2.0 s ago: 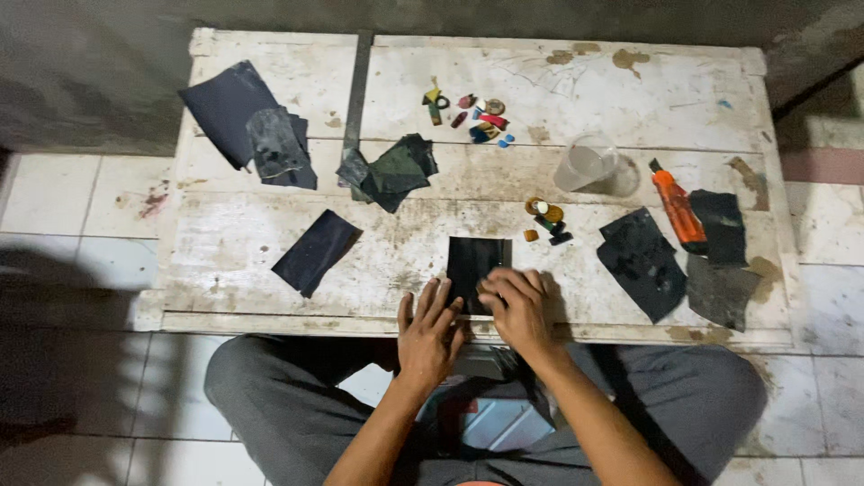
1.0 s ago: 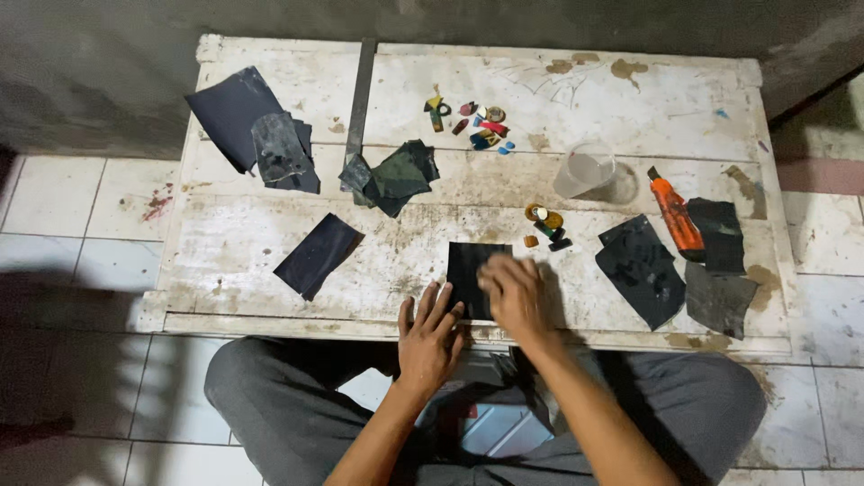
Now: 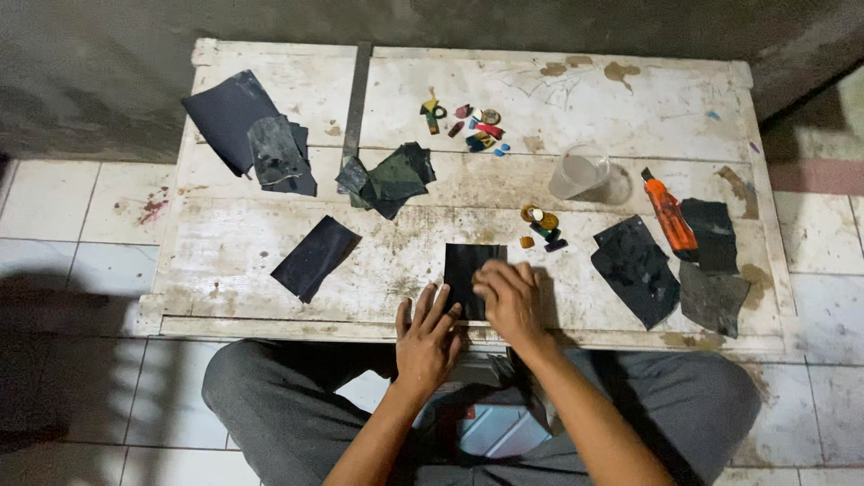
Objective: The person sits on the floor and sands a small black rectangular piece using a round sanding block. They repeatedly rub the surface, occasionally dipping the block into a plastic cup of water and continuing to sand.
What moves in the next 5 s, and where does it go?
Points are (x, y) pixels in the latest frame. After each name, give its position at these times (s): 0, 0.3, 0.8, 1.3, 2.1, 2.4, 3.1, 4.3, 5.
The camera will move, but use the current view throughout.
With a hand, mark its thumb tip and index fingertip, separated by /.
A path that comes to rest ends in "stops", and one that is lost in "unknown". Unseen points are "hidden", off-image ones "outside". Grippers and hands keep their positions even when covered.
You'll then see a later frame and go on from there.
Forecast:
right hand: (473, 285)/(478, 278) (474, 280)/(478, 279) (462, 258)/(469, 256) (463, 271)/(467, 266) (468, 272)/(472, 266) (474, 309)/(478, 303) (481, 298)/(478, 294) (485, 295)/(480, 272) (485, 286)/(480, 276)

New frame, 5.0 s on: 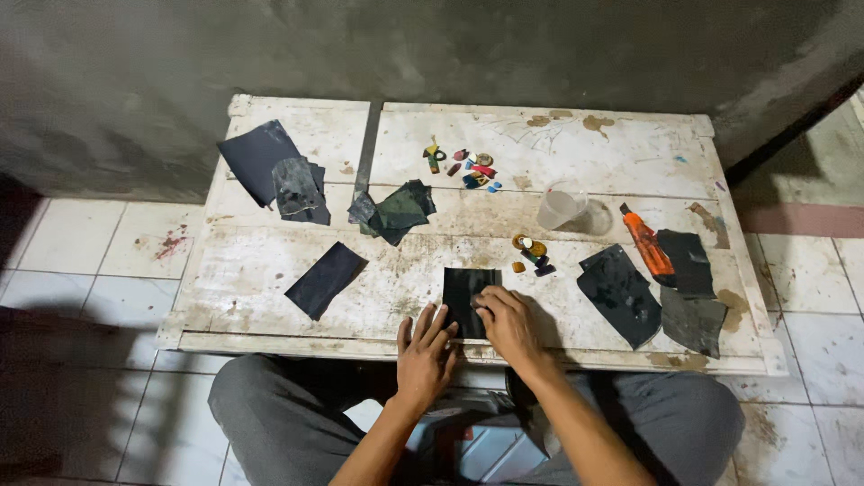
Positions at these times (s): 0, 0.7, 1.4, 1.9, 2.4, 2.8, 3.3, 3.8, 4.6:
dark brown round disc: (478, 304) (478, 329) (482, 316) (475, 287) hidden hidden hidden hidden hidden
right hand: (482, 309)/(477, 300) (480, 335)/(480, 335) (481, 325)/(482, 317) (471, 291)/(473, 286) (466, 284)/(468, 279) (475, 334)/(472, 326) (467, 292)/(470, 285) (468, 283)/(470, 279) (472, 286)/(470, 281)

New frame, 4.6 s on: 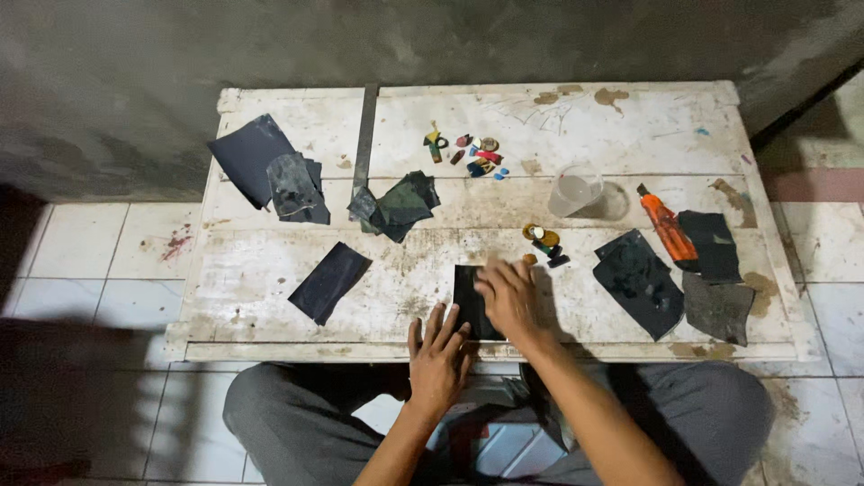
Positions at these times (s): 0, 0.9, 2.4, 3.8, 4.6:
right hand: (481, 282)/(479, 277) (492, 339)/(489, 329) (485, 321)/(489, 314) (432, 284)/(436, 258) (525, 272)/(527, 264)

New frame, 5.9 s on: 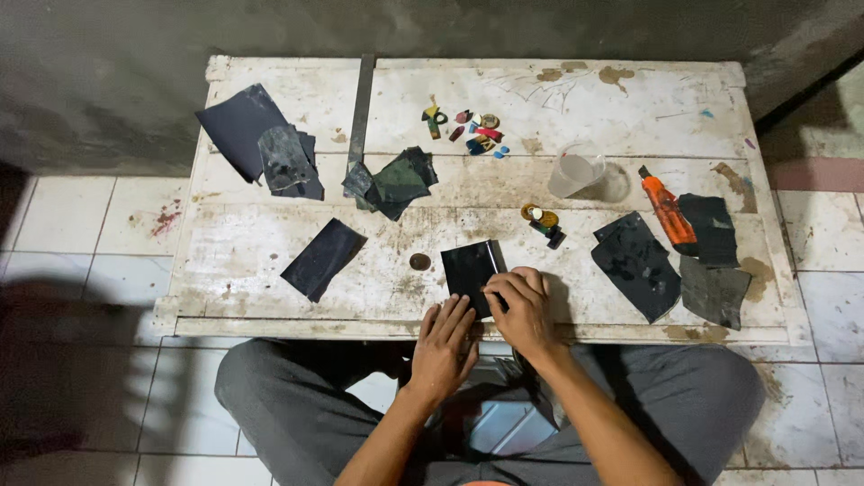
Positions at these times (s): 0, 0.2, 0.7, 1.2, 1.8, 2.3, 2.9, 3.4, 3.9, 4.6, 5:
left hand: (478, 342)/(474, 310) (475, 343)/(475, 313) (474, 340)/(475, 315) (475, 335)/(473, 314) (472, 334)/(473, 315) (472, 326)/(472, 315) stops
right hand: (485, 291)/(486, 293) (487, 312)/(486, 313) (478, 276)/(481, 277) (481, 306)/(488, 310) (480, 316)/(481, 314) (480, 292)/(483, 292) (479, 280)/(482, 281) (476, 255)/(480, 258) (478, 282)/(478, 280) (473, 266)/(475, 265) (478, 308)/(477, 301)

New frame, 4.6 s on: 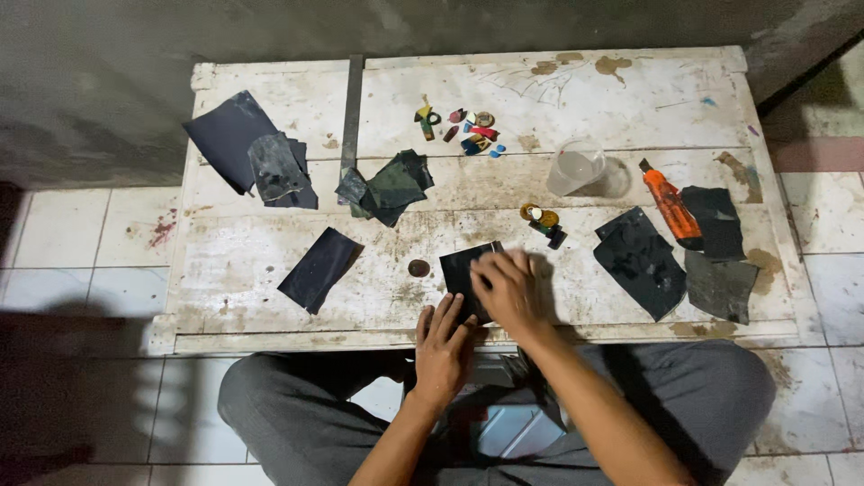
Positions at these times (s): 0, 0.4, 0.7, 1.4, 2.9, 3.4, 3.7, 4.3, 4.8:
right hand: (472, 270)/(474, 269) (479, 313)/(477, 307) (461, 258)/(459, 255) (466, 260)/(467, 255) (484, 265)/(486, 264) (489, 260)/(491, 255) (489, 300)/(494, 293) (473, 271)/(471, 265) (471, 264)/(469, 260)

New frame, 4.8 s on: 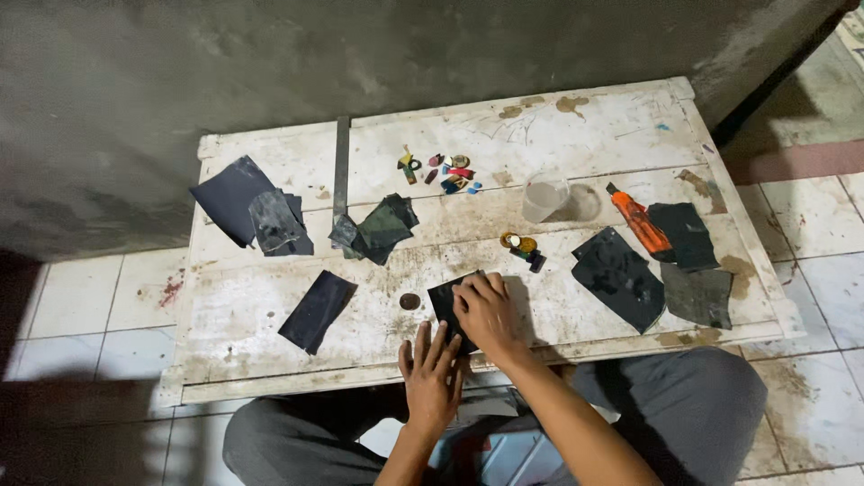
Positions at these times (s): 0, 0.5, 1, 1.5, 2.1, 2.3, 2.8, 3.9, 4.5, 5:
small amber square piece: hidden (507, 330) (521, 371) (492, 338) (474, 318) (475, 319) hidden (476, 314) hidden hidden
right hand: (457, 294)/(454, 291) (514, 330)/(504, 322) (535, 368)/(512, 355) (465, 326)/(469, 330) (473, 310)/(476, 302) (479, 324)/(471, 312) (461, 290)/(462, 295) (481, 316)/(475, 306) (469, 304)/(465, 296) (474, 335)/(478, 335)

